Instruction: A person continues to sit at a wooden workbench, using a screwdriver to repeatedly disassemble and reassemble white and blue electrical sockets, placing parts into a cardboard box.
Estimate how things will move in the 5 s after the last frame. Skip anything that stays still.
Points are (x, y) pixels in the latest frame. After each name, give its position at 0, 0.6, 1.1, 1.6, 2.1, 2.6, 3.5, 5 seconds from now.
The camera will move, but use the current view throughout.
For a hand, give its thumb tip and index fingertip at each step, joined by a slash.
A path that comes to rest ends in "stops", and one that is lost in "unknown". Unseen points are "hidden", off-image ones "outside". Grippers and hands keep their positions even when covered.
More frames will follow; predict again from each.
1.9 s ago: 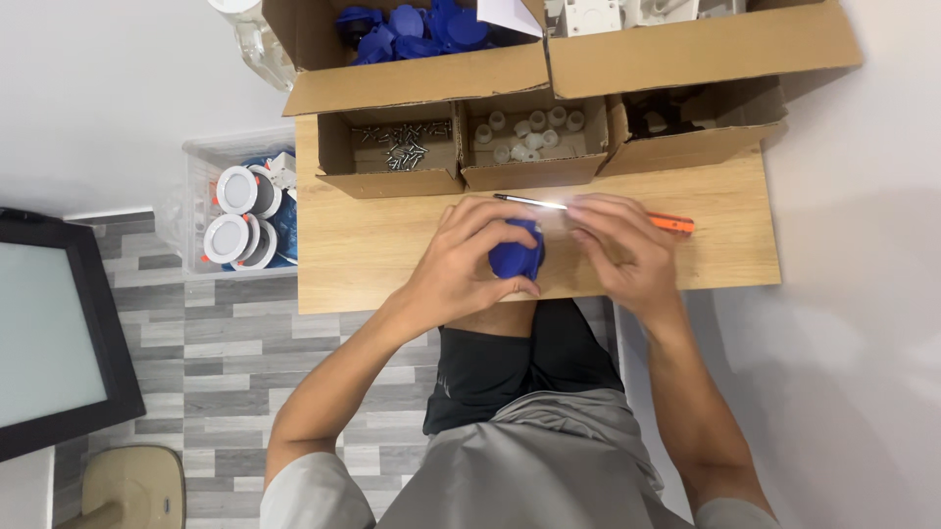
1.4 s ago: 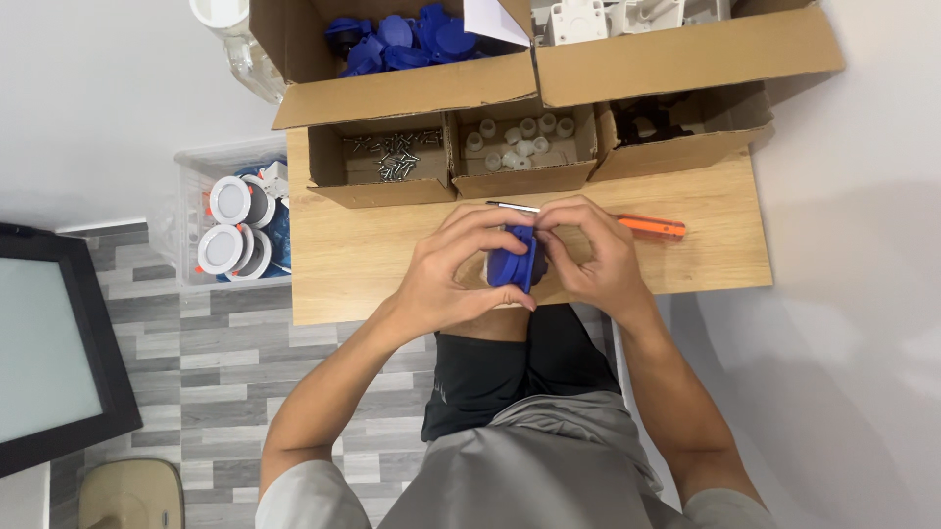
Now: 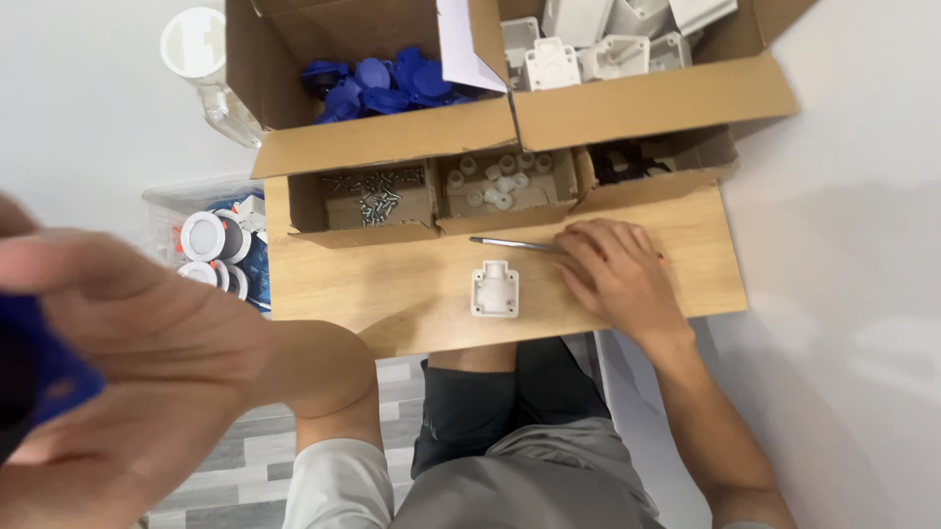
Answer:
blue socket with hinged lid: (37, 370) outside (184, 92) (301, 79) (343, 74) (335, 74) (316, 82) (316, 83)
orange-handled screwdriver: (559, 250) (578, 256) (597, 147) (563, 94) (582, 63) (533, 101) (540, 112) (572, 107)
left hand: outside outside (81, 59)/(186, 66) (237, 16)/(331, 54) outside/(365, 53) outside/(355, 37) outside/(336, 40) (201, 4)/(319, 40)
right hand: (558, 265)/(561, 241) (583, 259)/(564, 251) (640, 133)/(607, 154) (554, 96)/(511, 113) (603, 57)/(509, 89) (590, 89)/(480, 91) (616, 95)/(482, 109) (613, 77)/(490, 106)

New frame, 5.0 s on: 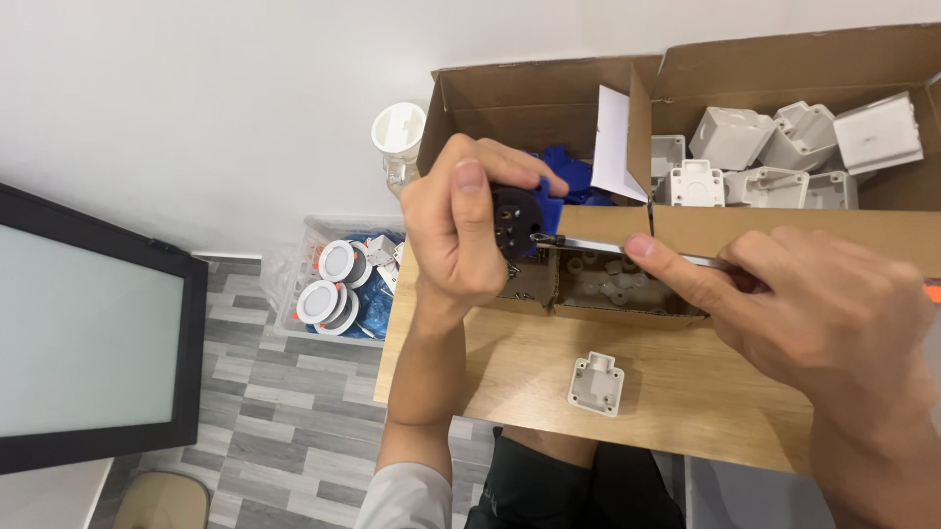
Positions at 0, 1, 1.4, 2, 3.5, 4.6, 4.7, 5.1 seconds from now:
blue socket with hinged lid: (519, 217) (527, 241) (523, 226) (610, 180) (653, 218) (634, 225) stops
orange-handled screwdriver: (728, 266) (679, 285) (702, 274) (776, 233) (835, 214) (741, 288) (777, 284) (821, 241)
left hand: (468, 166)/(525, 183) (480, 262)/(557, 209) (465, 241)/(553, 193) (640, 191)/(636, 138) (602, 150)/(674, 222) (595, 157)/(656, 215) (596, 160)/(657, 226) (604, 155)/(657, 230)
right hand: (766, 234)/(639, 237) (654, 285)/(608, 264) (671, 280)/(639, 251) (695, 237)/(735, 172) (785, 187)/(734, 173) (642, 269)/(703, 200) (668, 281)/(719, 189) (759, 217)/(721, 178)

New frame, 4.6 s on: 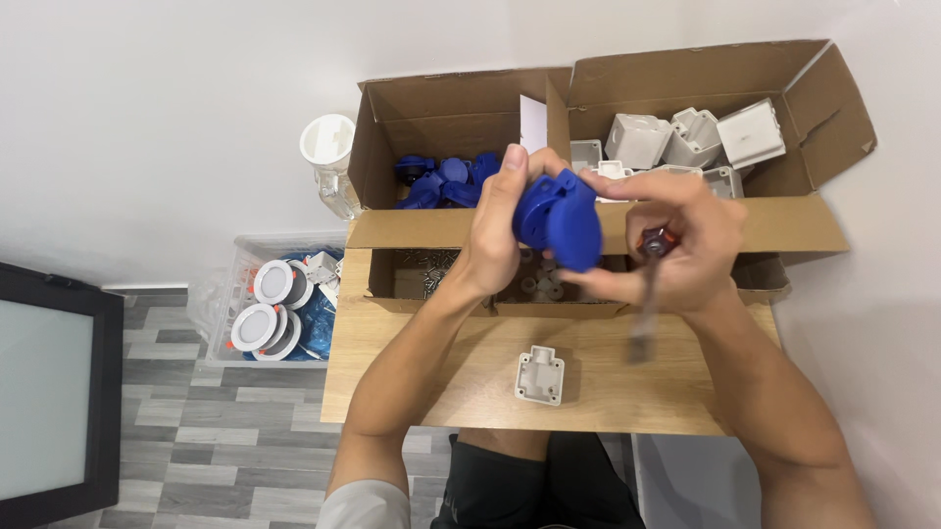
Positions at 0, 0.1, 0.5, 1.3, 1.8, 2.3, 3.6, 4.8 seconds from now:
blue socket with hinged lid: (556, 217) (558, 218) (558, 218) (545, 212) (546, 210) (553, 207) (585, 203) (563, 193)
orange-handled screwdriver: (651, 267) (680, 262) (711, 221) (638, 268) (690, 230) (634, 263) (690, 266) (670, 263)
left hand: (514, 156)/(575, 207) (514, 158)/(576, 217) (521, 153)/(575, 221) (512, 148)/(564, 198) (514, 148)/(555, 208) (523, 155)/(576, 189) (611, 264)/(575, 145) (562, 205)/(571, 146)
right hand: (567, 258)/(612, 191) (591, 268)/(625, 181) (660, 204)/(628, 171) (561, 263)/(608, 183) (624, 236)/(618, 171) (553, 254)/(613, 172) (627, 210)/(640, 172) (604, 218)/(623, 188)

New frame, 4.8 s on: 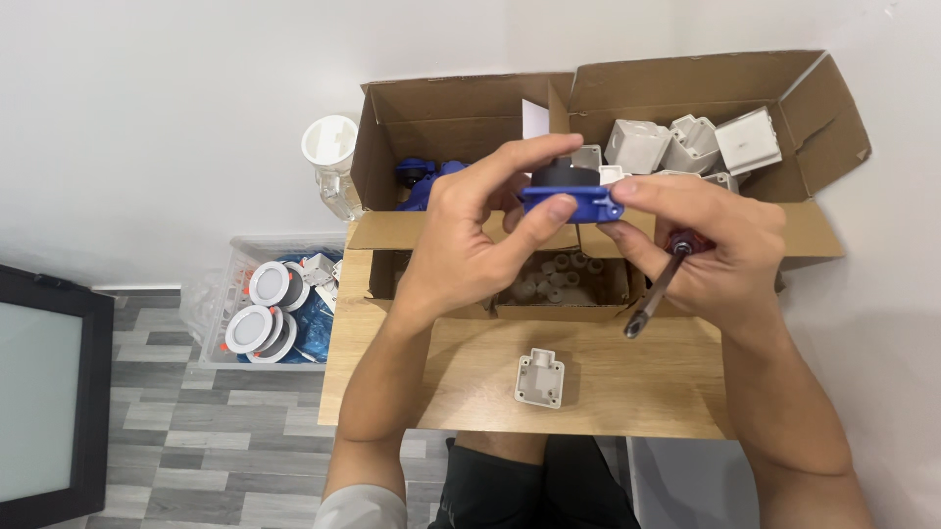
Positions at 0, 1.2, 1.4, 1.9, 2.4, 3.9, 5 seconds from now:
blue socket with hinged lid: (569, 194) (471, 161) (474, 142) hidden hidden hidden hidden
orange-handled screwdriver: (673, 264) (573, 359) (560, 378) (563, 372) (631, 318) (672, 326) (676, 321)
white square socket housing: (540, 379) (540, 379) (540, 379) (533, 372) (574, 272) (599, 258) (603, 264)
left hand: (570, 205)/(578, 148) (456, 110)/(488, 126) (498, 146)/(483, 118) (469, 147)/(442, 136) (546, 206)/(544, 167) (560, 293)/(601, 180) (571, 306)/(604, 185)
right hand: (608, 220)/(627, 189) (553, 380)/(535, 344) (535, 415)/(533, 369) (555, 399)/(541, 365) (596, 333)/(576, 240) (597, 294)/(622, 221) (598, 289)/(631, 218)

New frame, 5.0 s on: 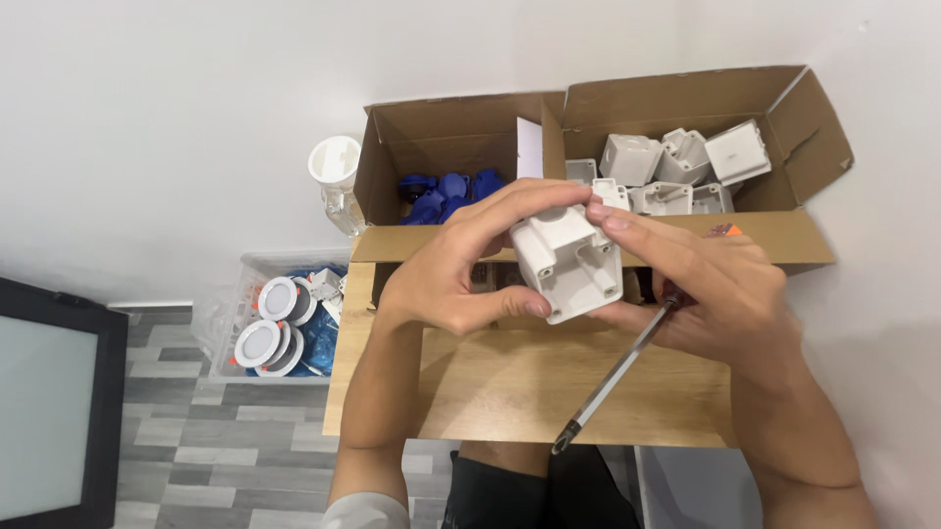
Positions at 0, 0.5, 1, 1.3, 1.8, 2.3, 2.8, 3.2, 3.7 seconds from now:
orange-handled screwdriver: (656, 322) (662, 321) (641, 315) (632, 315) (631, 312) (631, 311) (630, 305) stops
white square socket housing: (568, 263) (573, 262) (591, 277) (587, 276) (586, 275) (583, 275) (584, 271) (584, 261) (585, 260)
left hand: (553, 308)/(581, 194) (551, 294)/(587, 193) (585, 315)/(598, 210) (582, 313)/(593, 209) (581, 310)/(590, 209) (579, 311)/(587, 210) (585, 313)/(589, 206) (585, 306)/(587, 199) (592, 309)/(586, 203)
right hand: (583, 293)/(610, 225) (592, 294)/(617, 233) (605, 282)/(615, 236) (602, 275)/(612, 236) (604, 271)/(612, 239) (596, 278)/(610, 241) (609, 260)/(612, 237) (607, 251)/(608, 231) (606, 262)/(611, 220)

